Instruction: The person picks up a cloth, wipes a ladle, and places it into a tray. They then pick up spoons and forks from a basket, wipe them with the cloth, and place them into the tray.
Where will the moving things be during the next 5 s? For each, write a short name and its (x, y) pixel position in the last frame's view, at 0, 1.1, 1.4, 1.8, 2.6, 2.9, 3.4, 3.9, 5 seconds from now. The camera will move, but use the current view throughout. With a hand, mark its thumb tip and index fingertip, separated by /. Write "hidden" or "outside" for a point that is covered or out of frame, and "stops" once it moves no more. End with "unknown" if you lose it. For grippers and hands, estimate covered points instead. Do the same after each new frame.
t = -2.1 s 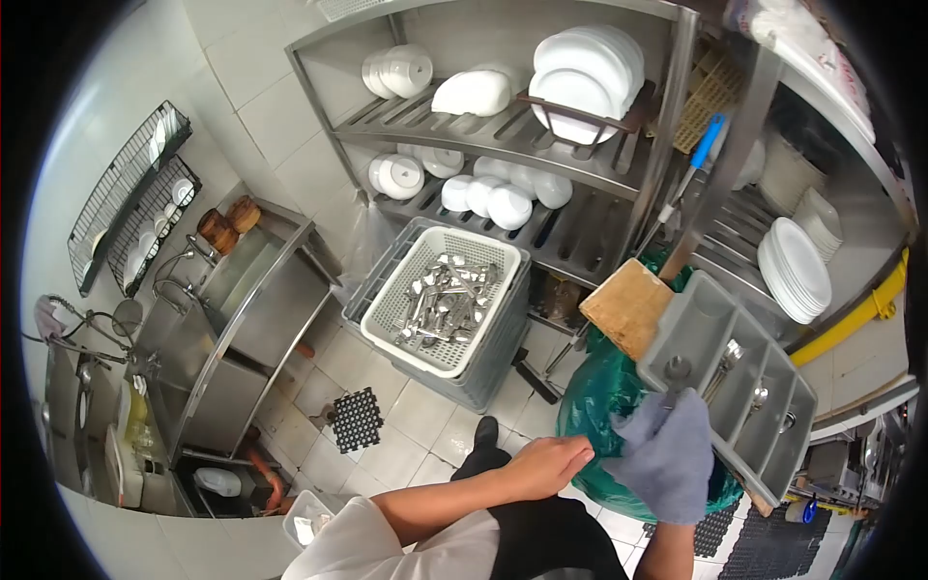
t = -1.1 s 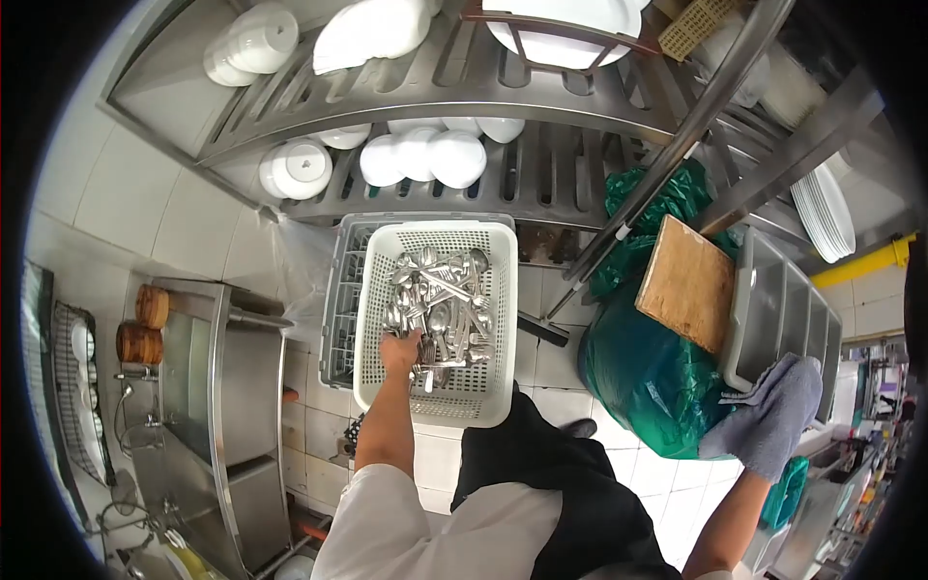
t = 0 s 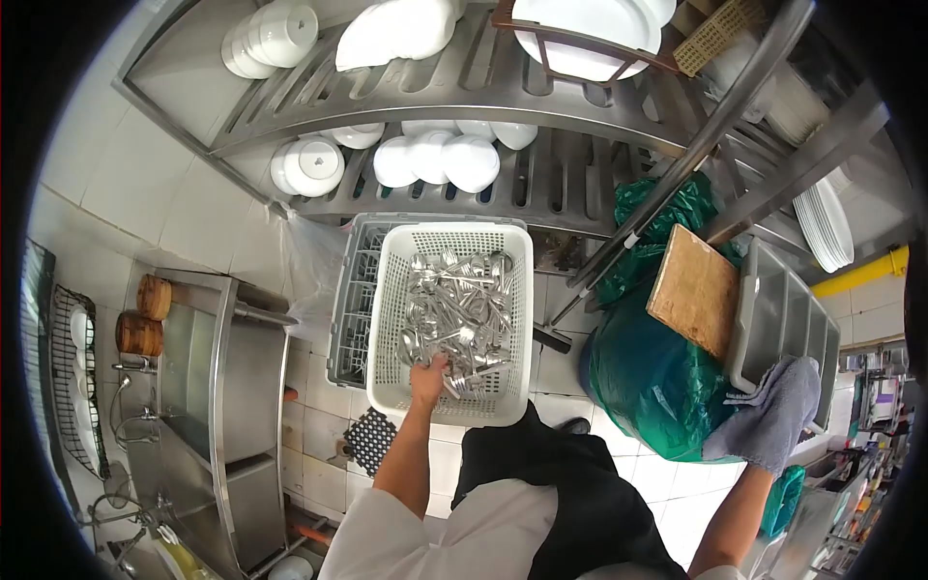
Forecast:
bunch of steel spoons: (447, 362) (424, 343) (422, 344) (431, 349) (463, 380) stops
left hand: (443, 352)/(447, 361) (425, 332)/(429, 325) (416, 328)/(419, 318) (413, 335)/(418, 322) (424, 332)/(427, 336) (454, 327)/(443, 335) (396, 322)/(402, 327) (461, 353)/(443, 356) (441, 317)/(431, 327)

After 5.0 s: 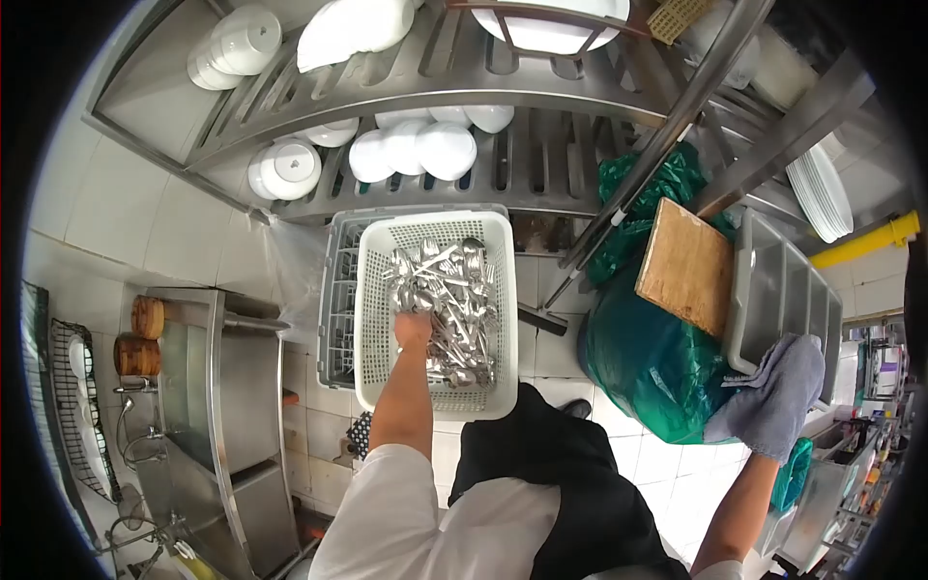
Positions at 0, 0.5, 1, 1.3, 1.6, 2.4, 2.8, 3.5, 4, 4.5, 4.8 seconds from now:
left hand: (427, 310)/(418, 321) (386, 343)/(383, 343) (411, 353)/(411, 341) (415, 359)/(421, 347) (431, 368)/(433, 360) (428, 321)/(416, 327) (405, 335)/(407, 341) (437, 329)/(424, 327) (425, 341)/(417, 337) (436, 373)/(438, 362) (443, 383)/(441, 367)

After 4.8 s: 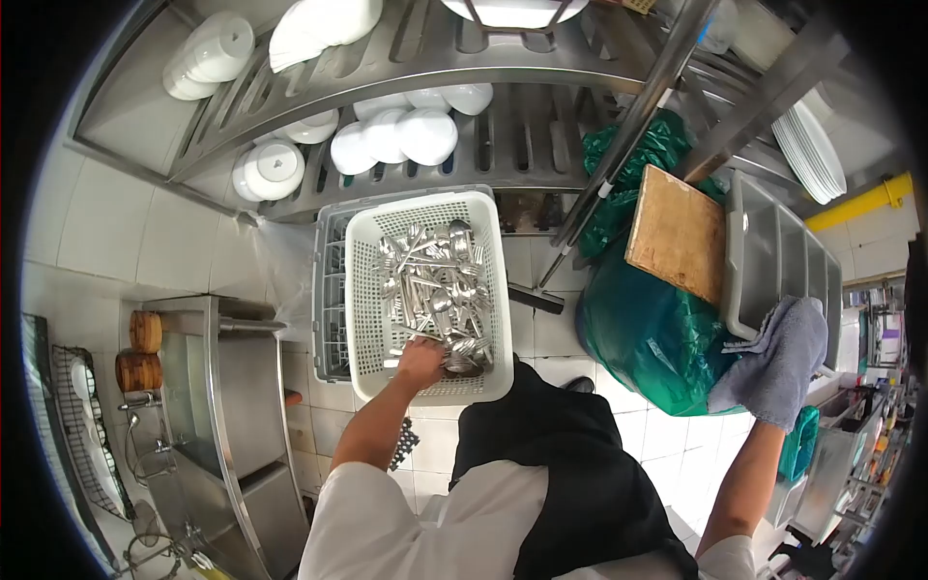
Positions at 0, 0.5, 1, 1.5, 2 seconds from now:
bunch of steel spoons: (441, 357) (413, 340) (389, 319) (413, 346) (400, 341)
left hand: (439, 369)/(436, 353) (432, 351)/(425, 348) (411, 323)/(409, 325) (424, 345)/(423, 337) (421, 342)/(415, 344)

